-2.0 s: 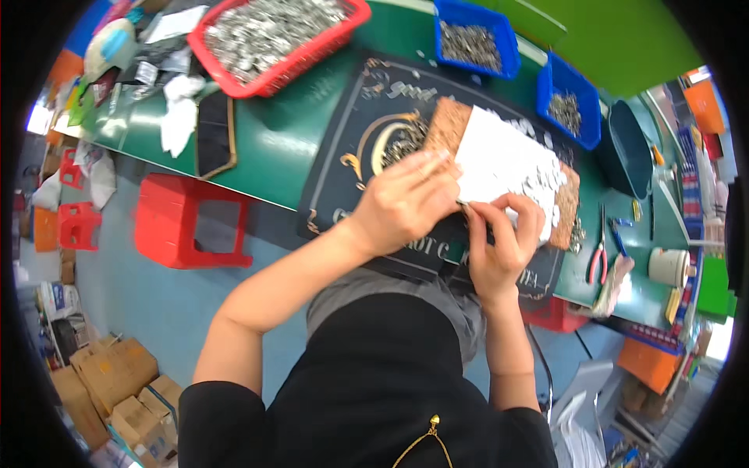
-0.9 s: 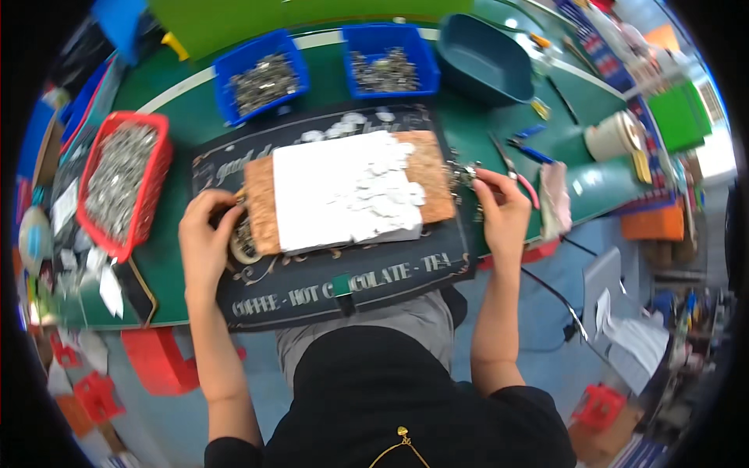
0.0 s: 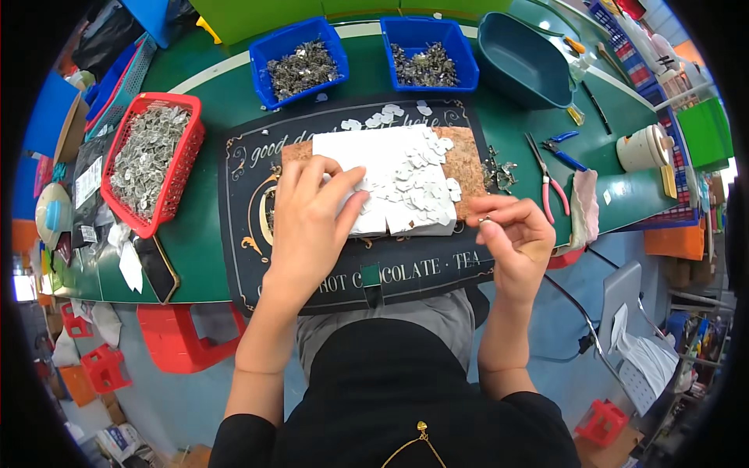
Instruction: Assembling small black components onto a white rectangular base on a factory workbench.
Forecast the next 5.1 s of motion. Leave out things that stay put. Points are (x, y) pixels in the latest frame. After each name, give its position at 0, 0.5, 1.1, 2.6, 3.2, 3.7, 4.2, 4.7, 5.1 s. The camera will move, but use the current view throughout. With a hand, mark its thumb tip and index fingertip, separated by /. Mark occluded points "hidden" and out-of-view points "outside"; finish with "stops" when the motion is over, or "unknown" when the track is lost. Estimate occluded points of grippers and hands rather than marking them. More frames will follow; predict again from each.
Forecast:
small white disc: hidden (356, 189) (386, 228) (380, 229) (366, 266) (371, 233) (368, 228) (374, 252) (366, 251)
small metal clip: (483, 220) (426, 208) (394, 237) (388, 233) (367, 271) (374, 235) (371, 230) (382, 252) (373, 254)
left hand: (354, 194)/(356, 174) (352, 198)/(357, 169) (376, 237)/(368, 222) (373, 244)/(365, 230) (356, 278)/(351, 268) (369, 240)/(361, 207) (367, 233)/(353, 201) (273, 193)/(268, 183) (266, 211)/(266, 202)
right hand: (483, 220)/(491, 209) (428, 213)/(427, 178) (386, 241)/(394, 223) (395, 234)/(397, 220) (368, 277)/(375, 264) (388, 240)/(386, 234) (389, 226)/(387, 220) (388, 259)/(384, 242) (378, 262)/(376, 248)

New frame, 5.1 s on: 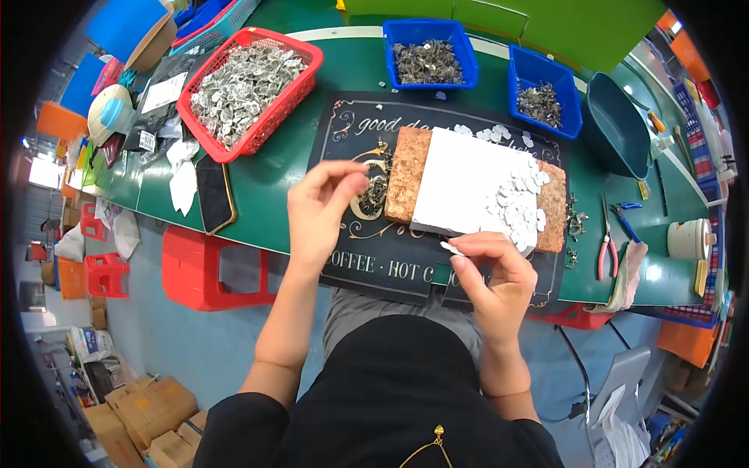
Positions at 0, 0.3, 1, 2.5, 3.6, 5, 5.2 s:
small white disc: (449, 247) (453, 244) (453, 250) (460, 232) hidden hidden hidden
small metal clip: (455, 252) (457, 247) (453, 253) (461, 235) hidden hidden hidden
tiny dark metal spring: hidden (408, 233) (446, 247) (452, 233) hidden hidden hidden
left hand: (361, 178)/(362, 169) (404, 240)/(408, 218) (432, 262)/(446, 255) (449, 243)/(453, 220) (403, 211)/(405, 196) (442, 250)/(453, 234) (445, 257)/(458, 240)
right hand: (456, 260)/(461, 247) (456, 255)/(461, 244) (455, 260)/(458, 256) (475, 243)/(481, 234) (538, 240)/(547, 224) (470, 260)/(482, 222) (470, 257)/(483, 223)

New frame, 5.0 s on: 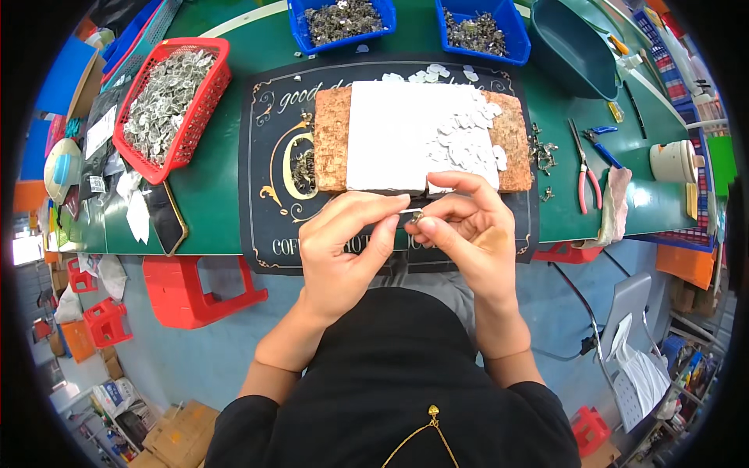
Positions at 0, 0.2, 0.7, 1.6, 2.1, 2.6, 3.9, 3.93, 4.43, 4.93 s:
small white disc: (410, 211) (414, 211) (407, 225) (415, 191) (408, 192) (399, 203) (380, 200) (379, 200) (379, 203) (382, 212)
small metal clip: (417, 218) (416, 217) (408, 231) (415, 194) (408, 200) (401, 206) (380, 203) (379, 204) (379, 208) hidden
left hand: (390, 217)/(398, 196) (395, 224)/(404, 203) (395, 232)/(391, 217) (408, 199)/(406, 167) (323, 156)/(323, 141) (290, 141)/(286, 134) (368, 215)/(358, 199) (369, 216)/(357, 201) (371, 214)/(358, 201) (375, 220)/(375, 198)
right hand: (423, 223)/(430, 175) (423, 219)/(431, 177) (413, 240)/(413, 214) (430, 201)/(428, 193) (429, 203)/(428, 195) (419, 216)/(417, 199) (389, 215)/(393, 203) (388, 216)/(393, 204) (384, 221)/(393, 210) (391, 226)/(397, 221)

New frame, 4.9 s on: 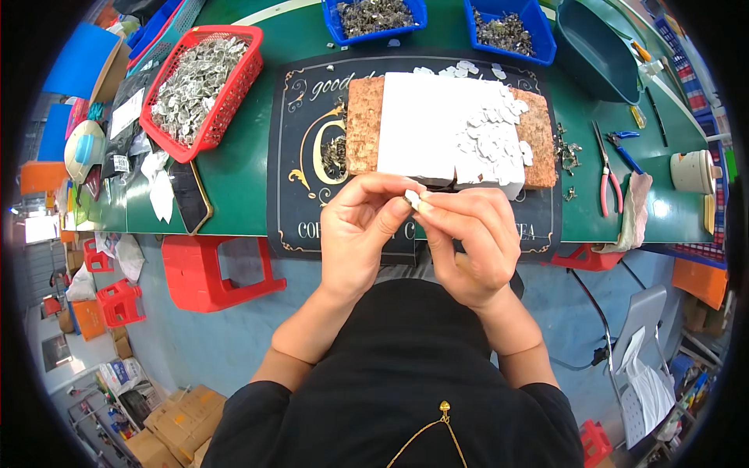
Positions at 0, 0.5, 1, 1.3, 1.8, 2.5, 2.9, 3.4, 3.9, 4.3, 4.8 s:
small white disc: (412, 198) (416, 191) (415, 183) (420, 192) (425, 193) (437, 198) (427, 196) (430, 202) (436, 197) (465, 220) (482, 214)
small metal clip: hidden hidden hidden (419, 200) (424, 199) (433, 204) (427, 201) (431, 205) (435, 201) (456, 208) (481, 218)
left hand: (405, 205)/(405, 184) (405, 199)/(408, 185) (409, 191)/(407, 183) (410, 204)/(408, 189) (415, 207)/(413, 199) (428, 220)/(417, 196) (423, 210)/(421, 193) (425, 205)/(422, 198) (430, 213)/(431, 191) (451, 229)/(452, 219) (476, 233)/(481, 210)
right hand: (420, 213)/(427, 206) (426, 206)/(430, 200) (431, 200)/(428, 193) (431, 208)/(438, 197) (440, 206)/(444, 196) (446, 210)/(452, 201) (437, 210)/(437, 199) (435, 213)/(436, 208) (443, 204)/(451, 199) (473, 228)/(482, 223) (482, 223)/(497, 218)

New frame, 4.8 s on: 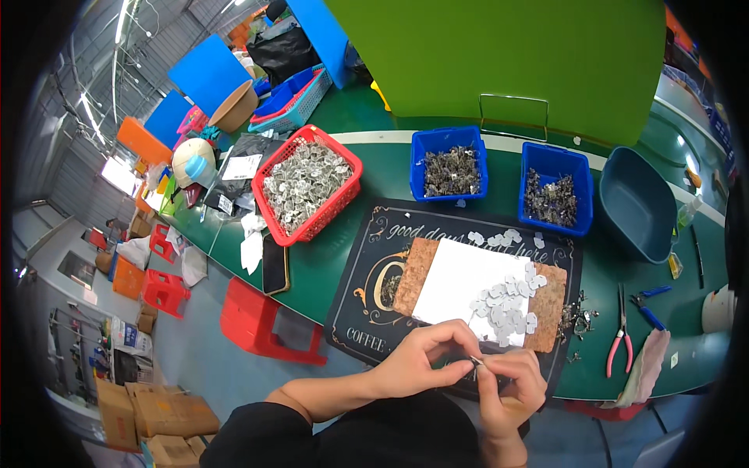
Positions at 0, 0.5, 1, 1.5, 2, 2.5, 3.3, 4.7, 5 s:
small white disc: (476, 359) (447, 346) (434, 354) (437, 364) (434, 374) (429, 374) (455, 385) (452, 395) (453, 392)
small metal clip: (475, 362) (445, 349) (434, 357) (435, 368) (430, 377) (428, 376) (451, 389) (449, 399) (450, 395)
tiny dark metal spring: hidden (443, 349) (437, 360) (432, 370) (428, 378) (436, 383) (450, 390) (448, 400) (449, 397)
left hand: (467, 372)/(476, 356) (437, 355)/(445, 341) (428, 356)/(429, 347) (430, 378)/(431, 350) (427, 387)/(432, 364) (423, 386)/(445, 363) (446, 402)/(461, 374) (439, 407)/(447, 390) (436, 395)/(448, 382)
right hand: (477, 366)/(487, 364) (457, 352)/(460, 351) (437, 359)/(443, 358) (443, 370)/(447, 365) (434, 379)/(439, 373) (436, 382)/(441, 378) (453, 389)/(459, 381) (447, 402)/(454, 395) (450, 394)/(447, 386)

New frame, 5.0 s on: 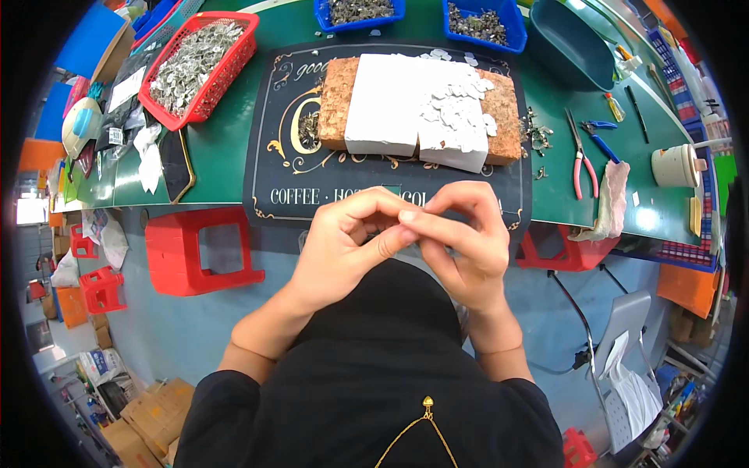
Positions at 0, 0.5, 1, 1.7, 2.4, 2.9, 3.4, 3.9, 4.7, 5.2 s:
pink-handled needle-nose pliers: (579, 154) (579, 154) (579, 154) (579, 154) (580, 153) (528, 236) (522, 240) (520, 241) (513, 244) (550, 224)
small white disc: (427, 225) (426, 220) (424, 215) (434, 207) (431, 186) (446, 194) (441, 198) (438, 211) (435, 220) (430, 206)
small metal clip: (426, 230) (425, 224) (425, 218) (436, 214) (430, 191) (447, 199) (442, 204) (437, 218) (431, 227) (430, 210)
tiny dark metal spring: (425, 232) (425, 225) (425, 219) (436, 216) hidden hidden hidden hidden hidden hidden
left hand: (409, 230)/(417, 211) (411, 209)/(414, 206) (416, 207)/(423, 216) (420, 209)/(429, 201) (413, 161)/(437, 189) (429, 190)/(443, 190) (428, 202)/(438, 195) (426, 208)/(435, 207) (424, 207)/(426, 223) (420, 201)/(426, 206)
right hand: (424, 230)/(421, 213) (429, 221)/(430, 213) (436, 231)/(434, 227) (432, 224)/(442, 207) (579, 164)/(587, 156) (531, 255)/(536, 231) (532, 258)/(539, 236) (524, 256)/(535, 237) (526, 261)/(530, 234) (554, 240)/(565, 221)

